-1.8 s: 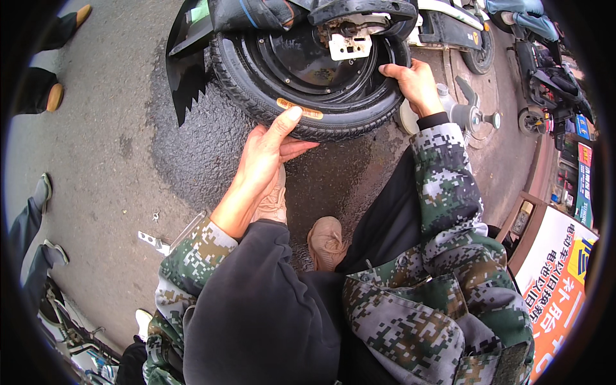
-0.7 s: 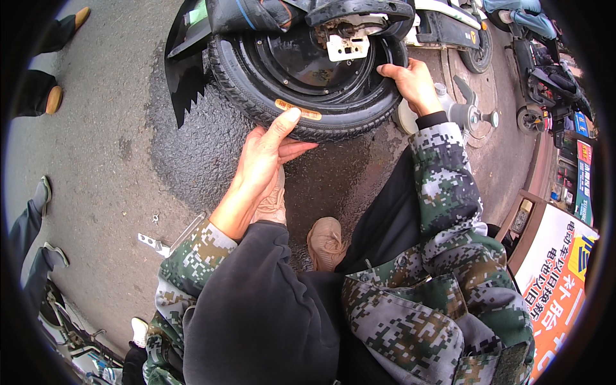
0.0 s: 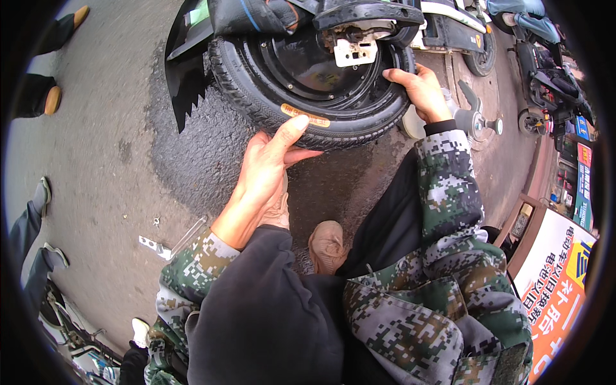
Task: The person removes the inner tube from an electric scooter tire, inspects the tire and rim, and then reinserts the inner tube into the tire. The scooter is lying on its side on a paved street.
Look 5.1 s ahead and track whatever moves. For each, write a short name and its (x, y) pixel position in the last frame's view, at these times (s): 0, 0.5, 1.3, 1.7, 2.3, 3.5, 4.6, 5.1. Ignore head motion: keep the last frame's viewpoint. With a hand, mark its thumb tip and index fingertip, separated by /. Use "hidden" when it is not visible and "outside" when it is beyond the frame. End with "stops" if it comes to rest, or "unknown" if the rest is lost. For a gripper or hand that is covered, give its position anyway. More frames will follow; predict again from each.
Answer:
scooter rear wheel with black tire: (316, 79) (315, 78) (305, 71) (306, 72) (315, 72) (305, 74) (299, 74) (312, 62)
black patched rubber inner tube: (245, 15) (245, 15) (245, 15) (245, 15) (245, 15) (245, 15) (245, 15) outside
left hand: (296, 117)/(309, 118) (295, 117)/(307, 118) (271, 118)/(278, 115) (282, 119)/(291, 114) (282, 117)/(298, 113) (279, 121)/(294, 118) (289, 142)/(282, 141) (237, 19)/(222, 5)
right hand: (386, 72)/(390, 69) (386, 72)/(389, 68) (378, 63)/(375, 57) (380, 81)/(379, 79) (386, 66)/(388, 71) (382, 70)/(381, 71) (413, 93)/(417, 69) outside

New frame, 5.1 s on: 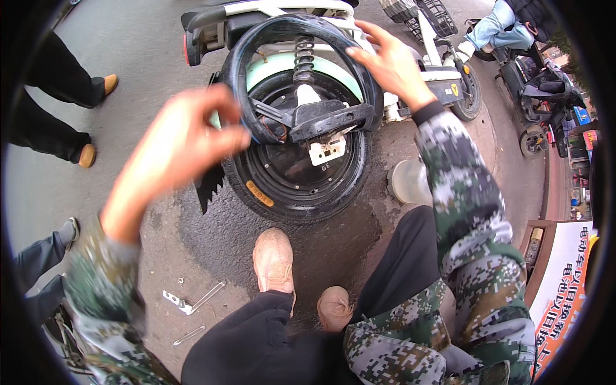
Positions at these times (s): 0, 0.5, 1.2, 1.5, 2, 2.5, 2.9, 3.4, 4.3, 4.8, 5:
black patched rubber inner tube: (241, 82) (323, 31) (325, 240) (322, 245) (311, 240) (298, 231) (298, 233) (297, 233) (310, 226) (303, 230) (303, 234)
left hand: (240, 137)/(230, 123) (260, 61)/(254, 44) (271, 226)/(257, 199) (272, 146)/(248, 131) (244, 135)/(236, 143) (240, 102)/(221, 102) (278, 90)/(274, 87) (264, 63)/(260, 60) (268, 74)/(255, 74) (263, 204)/(258, 218) (259, 210)/(258, 221)
right hand: (350, 54)/(359, 24) (418, 78)/(415, 65) (390, 183)/(387, 169) (386, 182)/(380, 167) (378, 171)/(370, 156) (375, 136)/(372, 129) (377, 137)/(373, 129) (364, 138)/(367, 132) (370, 162)/(380, 153) (354, 204)/(355, 200) (354, 214)/(349, 211)

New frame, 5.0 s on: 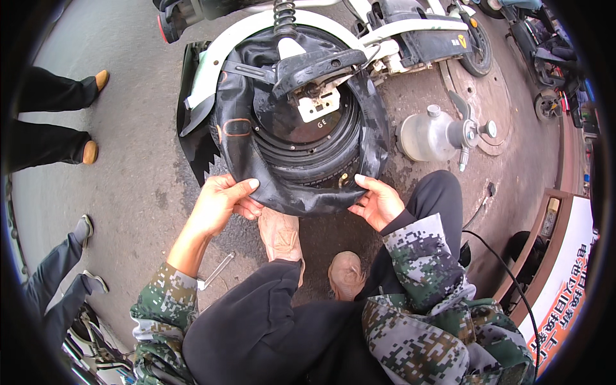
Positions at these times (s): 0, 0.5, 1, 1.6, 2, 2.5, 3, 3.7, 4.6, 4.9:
black patched rubber inner tube: (308, 200) (303, 191) (304, 191) (302, 187) (302, 190) (312, 183) (314, 191) (308, 192) (305, 186) (305, 185)
left hand: (253, 180)/(254, 192) (263, 187)/(268, 176) (275, 168)/(270, 158) (274, 163)/(278, 154) (282, 170)/(281, 160) (307, 173)/(304, 163) (316, 178)/(311, 169) (312, 171)/(311, 167) (307, 174)/(303, 162) (308, 174)/(299, 159)
right hand: (358, 176)/(353, 174) (345, 151)/(337, 149) (334, 162)/(330, 159) (325, 159)/(322, 156) (327, 161)/(326, 155) (342, 147)/(340, 144) (359, 175)/(350, 171) (339, 173)/(336, 166) (327, 165)/(327, 161) (326, 164)/(326, 158)

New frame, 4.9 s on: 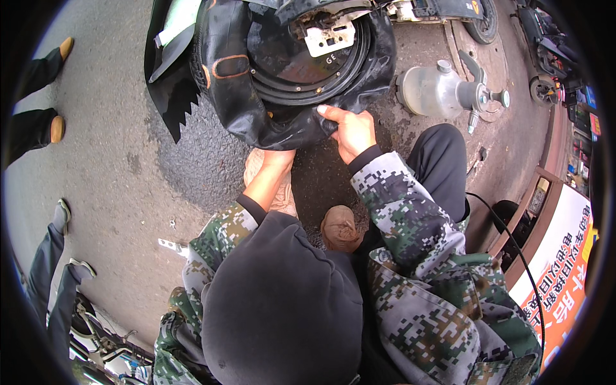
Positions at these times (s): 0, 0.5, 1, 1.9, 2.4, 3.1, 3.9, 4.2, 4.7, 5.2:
black patched rubber inner tube: (296, 133) (294, 130) (294, 127) (300, 125) (295, 122) (281, 113) (301, 81) stops
left hand: (299, 120)/(288, 104) (295, 121)/(288, 107) (299, 122)/(293, 107) (300, 118)/(298, 109) (309, 126)/(312, 120) (279, 213)/(271, 176) (291, 142)/(301, 99) (284, 136)/(287, 100) (280, 127)/(283, 100) (281, 132)/(288, 103)
right hand: (323, 109)/(322, 103) (318, 106)/(320, 97) (326, 104)/(326, 94) (331, 104)/(322, 94) (360, 116)/(358, 115) (334, 107)/(330, 129) (339, 107)/(337, 137) (329, 114)/(334, 138) (352, 105)/(355, 95) (312, 125)/(319, 93)

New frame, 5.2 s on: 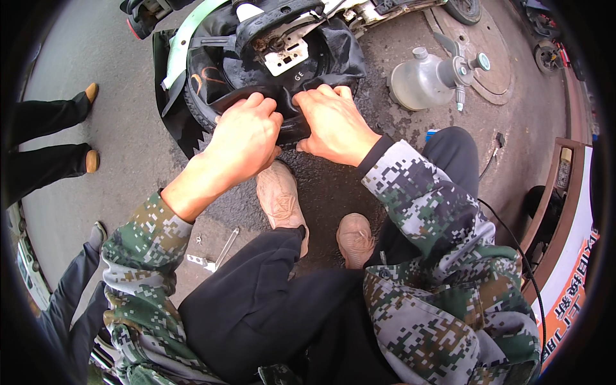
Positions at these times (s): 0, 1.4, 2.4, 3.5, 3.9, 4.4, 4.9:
black patched rubber inner tube: (284, 100) (272, 100) (242, 89) (330, 89) (325, 94) (321, 111) (315, 108)
left hand: (272, 150)/(274, 123) (249, 98)/(237, 98) (249, 126)/(241, 118) (259, 148)/(249, 120) (287, 157)/(292, 123) (245, 127)/(242, 99) (244, 102)/(220, 60)
right hand: (303, 139)/(302, 108) (286, 119)/(300, 116) (250, 90)/(263, 99) (360, 97)/(376, 77) (342, 82)/(348, 67) (326, 111)/(326, 103) outside

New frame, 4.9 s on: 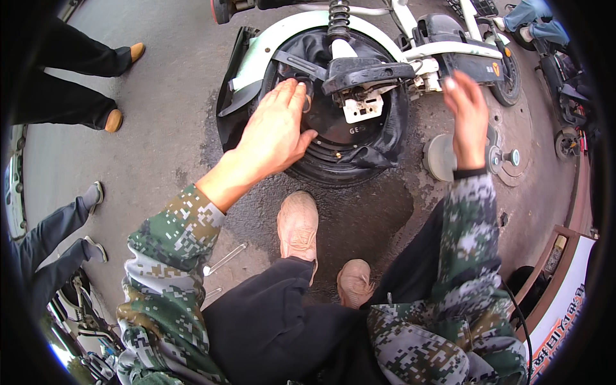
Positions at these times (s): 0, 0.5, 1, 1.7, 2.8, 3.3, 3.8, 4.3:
black patched rubber inner tube: (368, 158) (359, 161) (357, 161) (351, 160) (343, 169) (360, 170) (353, 182) (355, 173)
left hand: (307, 130)/(300, 84) (312, 132)/(312, 95) (300, 137)/(304, 94) (294, 125)/(297, 80) (264, 156)/(289, 128) (285, 172)/(303, 148) (263, 149)/(288, 130) (315, 53)/(320, 42)
right hand: (447, 80)/(452, 73) (391, 52)/(390, 50) (378, 47)/(385, 44) (387, 54)/(388, 51) (375, 179)/(375, 165) (403, 100)/(406, 104) (402, 143)/(410, 151) (406, 101)/(411, 105)

